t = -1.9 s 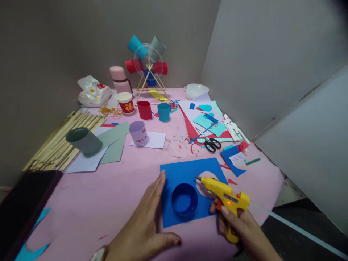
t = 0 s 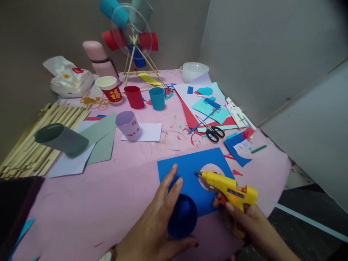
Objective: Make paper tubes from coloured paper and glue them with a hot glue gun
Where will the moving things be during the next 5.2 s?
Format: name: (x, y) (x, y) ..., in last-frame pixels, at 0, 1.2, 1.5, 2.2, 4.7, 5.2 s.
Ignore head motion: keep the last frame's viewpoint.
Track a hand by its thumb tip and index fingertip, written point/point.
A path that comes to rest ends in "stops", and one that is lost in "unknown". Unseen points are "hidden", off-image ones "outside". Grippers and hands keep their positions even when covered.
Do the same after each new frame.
yellow hot glue gun: (232, 191) (234, 195) (234, 193) (230, 196) (218, 206) (202, 208)
dark blue plastic cup ring: (182, 216) (182, 203) (184, 203) (182, 206) (106, 203) (106, 203)
left hand: (188, 240)/(180, 180) (184, 218)/(208, 202) (187, 226)/(206, 203) (200, 256)/(198, 203) (141, 257)/(159, 239) unknown
right hand: (224, 202)/(217, 204) (226, 206)/(219, 201) (225, 205)/(218, 203) (222, 207)/(216, 207) (218, 230)/(210, 214) (205, 237)/(204, 236)

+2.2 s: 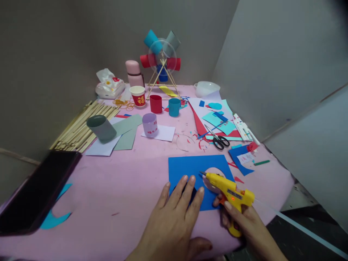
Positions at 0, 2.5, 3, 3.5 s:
yellow hot glue gun: (231, 193) (218, 200) (205, 197) (206, 197)
dark blue plastic cup ring: (186, 196) (129, 177) stops
left hand: (199, 240)/(201, 193) (152, 222)/(167, 213) unknown
right hand: (222, 200)/(216, 203) (217, 216)/(211, 207) (205, 220)/(204, 219) (202, 215)/(211, 225)

